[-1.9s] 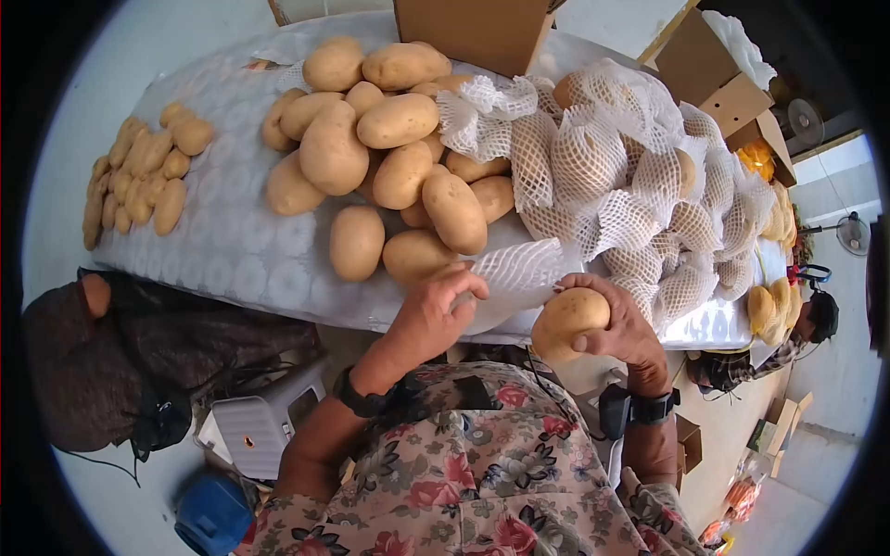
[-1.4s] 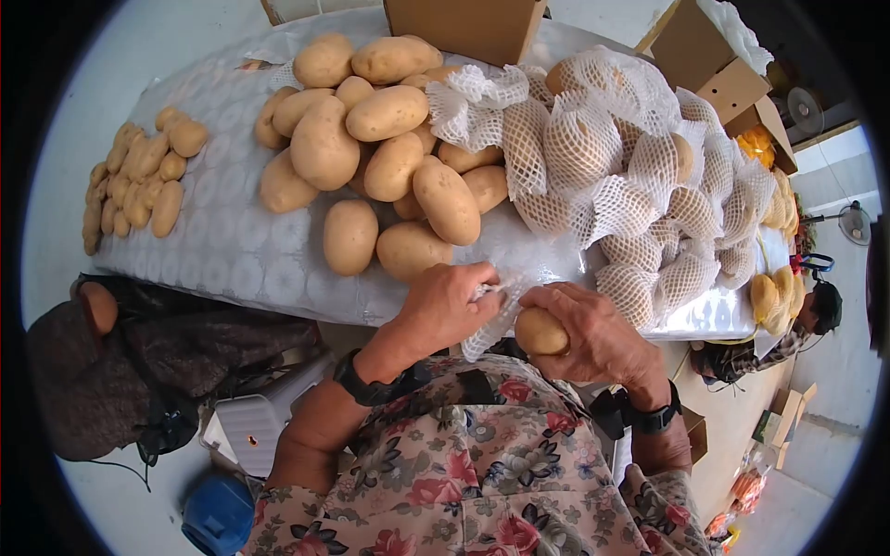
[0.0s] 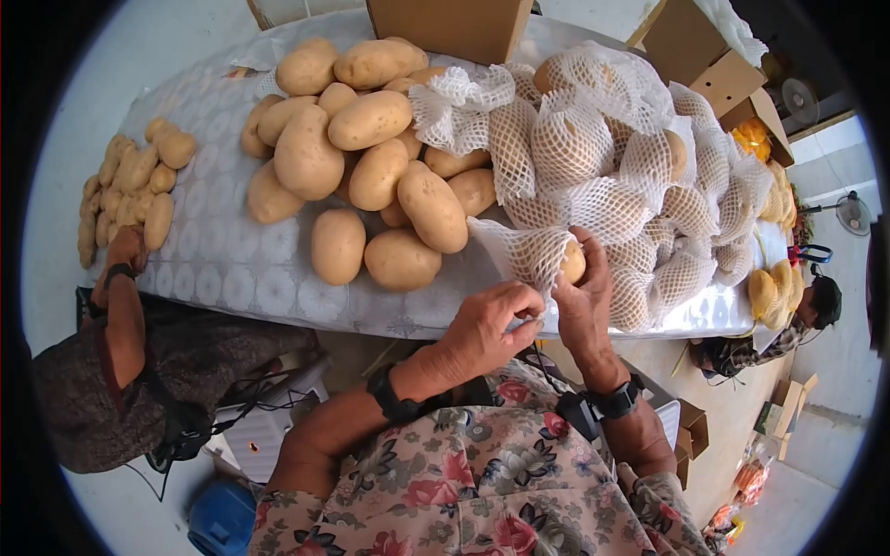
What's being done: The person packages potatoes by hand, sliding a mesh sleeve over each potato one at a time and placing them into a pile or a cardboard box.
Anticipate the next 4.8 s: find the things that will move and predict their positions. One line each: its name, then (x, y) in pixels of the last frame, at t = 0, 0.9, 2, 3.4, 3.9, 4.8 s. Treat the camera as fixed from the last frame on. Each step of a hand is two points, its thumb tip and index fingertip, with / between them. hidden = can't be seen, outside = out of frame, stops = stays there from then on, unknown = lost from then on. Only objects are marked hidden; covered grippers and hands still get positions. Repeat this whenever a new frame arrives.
potato: (562, 260) (531, 254) (569, 233) (529, 244) (629, 249) (712, 284)
white foam mesh sleeve: (526, 254) (526, 240) (566, 224) (528, 229) (630, 237) (714, 279)
left hand: (537, 319)/(534, 311) (528, 284)/(540, 240) (525, 271)/(515, 220) (547, 307)/(521, 239) (557, 323)/(561, 268) (521, 303)/(529, 278)
right hand: (550, 274)/(575, 231) (515, 299)/(556, 226) (564, 262)/(579, 207) (533, 297)/(560, 195) (629, 277)/(663, 226) (729, 307)/(735, 303)

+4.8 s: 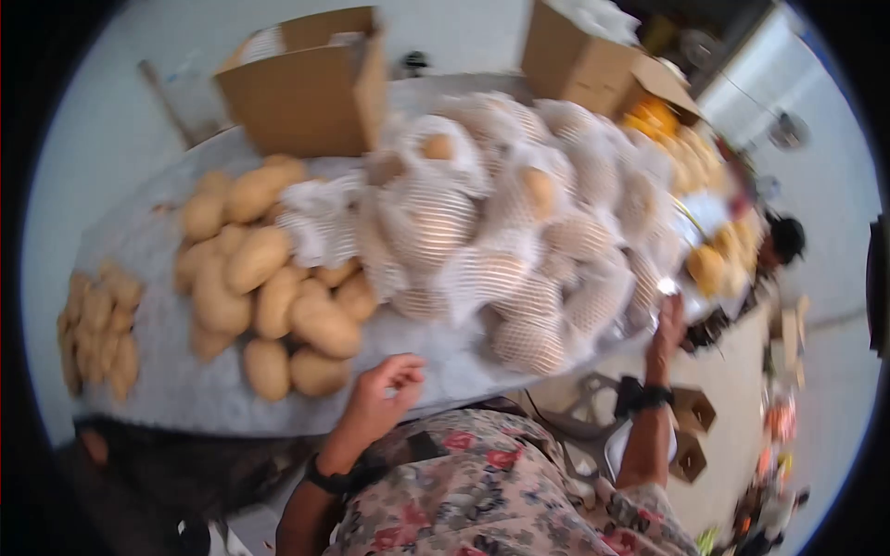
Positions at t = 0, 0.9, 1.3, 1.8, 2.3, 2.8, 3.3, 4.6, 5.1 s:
white foam mesh sleeve: (323, 236) (323, 236) (323, 236) (306, 242) (319, 270) (353, 347) (294, 374) (269, 416) (287, 426)
white foam mesh sleeve: (323, 197) (301, 159) (286, 354) (288, 399) (292, 406) (377, 463) (275, 438) (273, 445) (294, 476)
left hand: (418, 388)/(418, 365) (306, 391)/(286, 364) (285, 370)/(280, 330) (285, 407)/(273, 382) (286, 411)/(284, 392) (368, 469)/(370, 452) (264, 440)/(254, 408) (257, 428)/(238, 411) (265, 434)/(260, 418)
right hand: (667, 301)/(676, 292) (323, 164)/(330, 149) (303, 393)/(296, 368) (309, 262)/(290, 220) (297, 266)/(292, 243) (351, 358)/(344, 329) (296, 409)/(294, 363) (246, 415)/(248, 401) (255, 405)/(256, 387)

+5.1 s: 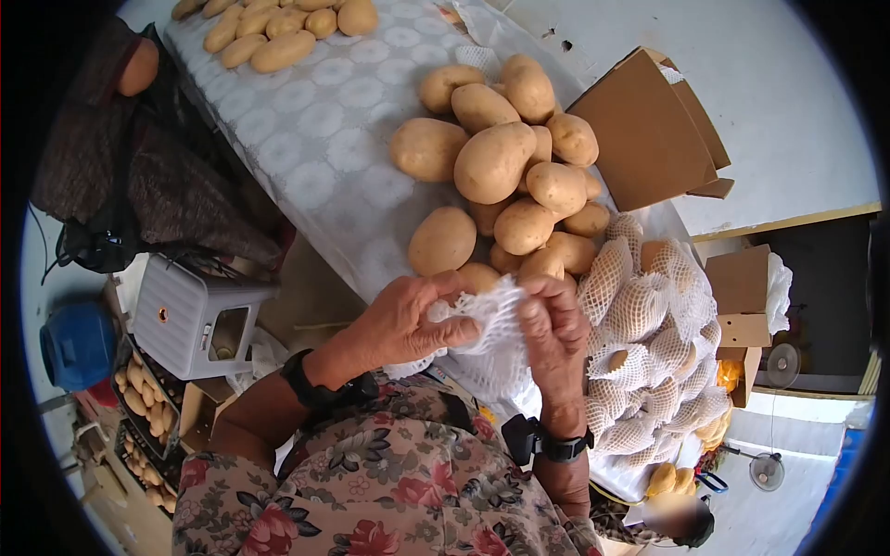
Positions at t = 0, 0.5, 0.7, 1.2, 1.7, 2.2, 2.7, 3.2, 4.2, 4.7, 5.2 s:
potato: (556, 188) (556, 188) (556, 188) (553, 184) (552, 414) (546, 411) (555, 338) (568, 337) (543, 387) (535, 377) (537, 375)
white foam mesh sleeve: (489, 334) (489, 333) (486, 326) (410, 271) (525, 307) (551, 337) (552, 336) (566, 326) (543, 387) (539, 379) (537, 374)
white foam mesh sleeve: (410, 364) (400, 373) (399, 359) (346, 311) (469, 290) (474, 337) (477, 369) (479, 391) (476, 400) (486, 396) (497, 392)
left hand: (469, 320)/(467, 298) (456, 334)/(459, 320) (450, 319)/(444, 307) (376, 255)/(367, 243) (503, 292)/(498, 273) (550, 389)/(573, 391) (519, 385)/(530, 382) (516, 364)/(517, 343) (515, 406)/(548, 356) (527, 389)/(548, 354) (545, 339)/(542, 341)
right hand: (528, 306)/(524, 286) (526, 309)/(524, 294) (561, 265)/(577, 232) (559, 205)/(560, 156) (547, 468)/(592, 318) (543, 442)/(565, 368) (537, 371)/(568, 358) (576, 372)/(592, 354) (533, 407)/(553, 361) (510, 397)/(550, 343) (535, 415)/(563, 355)

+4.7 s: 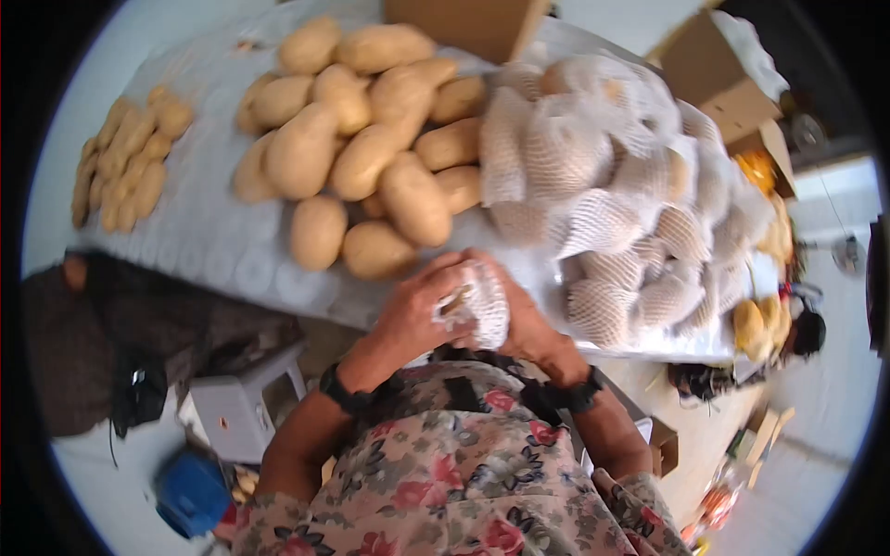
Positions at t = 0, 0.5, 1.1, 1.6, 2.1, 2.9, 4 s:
potato: (470, 303) (471, 300) (744, 156) (701, 139) hidden hidden hidden
white foam mesh sleeve: (477, 303) (470, 298) (744, 152) (701, 134) hidden hidden hidden
white foam mesh sleeve: (430, 351) (430, 343) (429, 360) (409, 332) (425, 280) (434, 284) (419, 253)
left hand: (469, 321)/(463, 271) (452, 257)/(457, 260) (460, 296)/(466, 296) (405, 251)/(418, 257) (417, 275)/(415, 223) (381, 277)/(417, 258) (391, 221)/(387, 202)
right hand: (459, 338)/(469, 256) (477, 350)/(482, 263) (736, 172)/(741, 159) (735, 175)/(748, 147) (437, 261)/(448, 252) (476, 225)/(461, 228) (437, 234)/(436, 189)

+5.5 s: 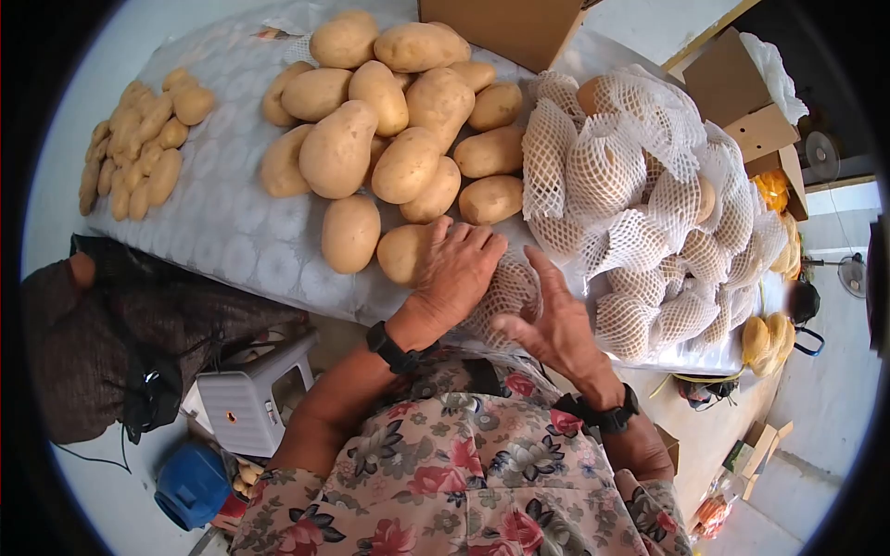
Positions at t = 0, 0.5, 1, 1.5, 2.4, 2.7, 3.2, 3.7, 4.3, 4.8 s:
potato: (506, 296) (524, 282) (497, 286) (474, 260) (536, 258) (530, 252) (537, 275) (518, 280) (484, 250) (439, 224)
white foam mesh sleeve: (503, 299) (521, 282) (491, 287) (468, 262) (536, 257) (532, 254) (536, 281) (499, 281) (488, 261) (455, 237)
left hand: (489, 256)/(498, 240) (454, 274)/(460, 269) (446, 299)/(478, 246) (419, 251)/(454, 227) (476, 294)/(474, 262) (511, 304)/(505, 288) (502, 331)/(508, 293) (344, 223)/(347, 197) (465, 264)/(489, 227) (392, 223)/(443, 206)
right hand: (495, 321)/(535, 253) (520, 294)/(542, 238) (494, 338)/(514, 232) (518, 309)/(540, 285) (562, 294)/(554, 238) (542, 290)/(552, 240) (544, 303)/(564, 249) (542, 307)/(554, 256) (561, 309)/(582, 210) (580, 294)/(580, 282)

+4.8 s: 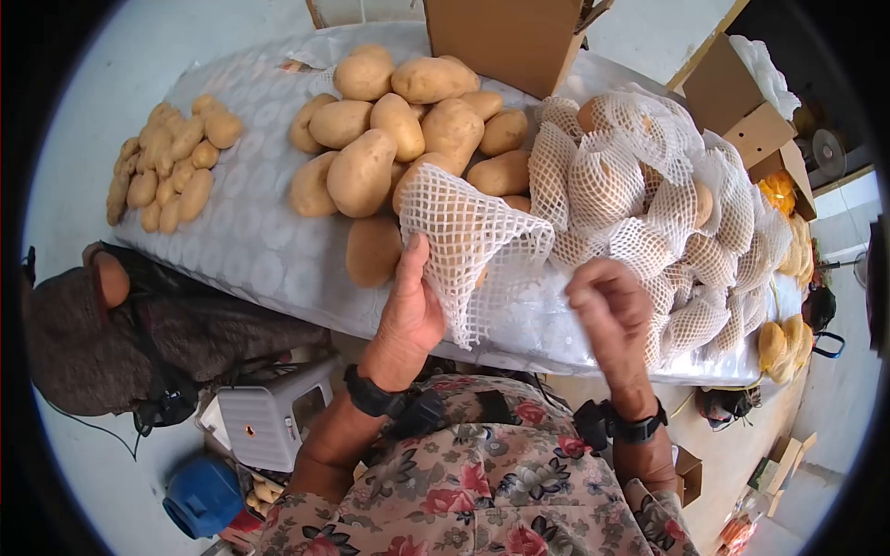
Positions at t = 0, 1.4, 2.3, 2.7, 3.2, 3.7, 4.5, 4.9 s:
potato: (452, 236) (495, 264) (788, 206) (741, 182) hidden hidden hidden hidden
white foam mesh sleeve: (466, 247) (491, 289) (787, 211) (741, 182) hidden hidden hidden hidden
open cardboard box: (505, 42) (505, 42) (505, 42) (505, 42) (505, 42) outside (494, 2) (490, 2)
bunch of white foam mesh sleeves: hidden hidden hidden hidden hidden hidden (551, 6) outside
left hand: (409, 233)/(455, 221) (495, 286)/(473, 224) (527, 306)/(531, 293) (525, 319)/(528, 310) (487, 298)/(490, 289) (344, 278)/(345, 273) stops
right hand: (577, 288)/(577, 279) (548, 308)/(557, 250) (782, 218)/(801, 200) (741, 190)/(756, 172) (756, 151)/(762, 138) outside (529, 23)/(522, 20) outside

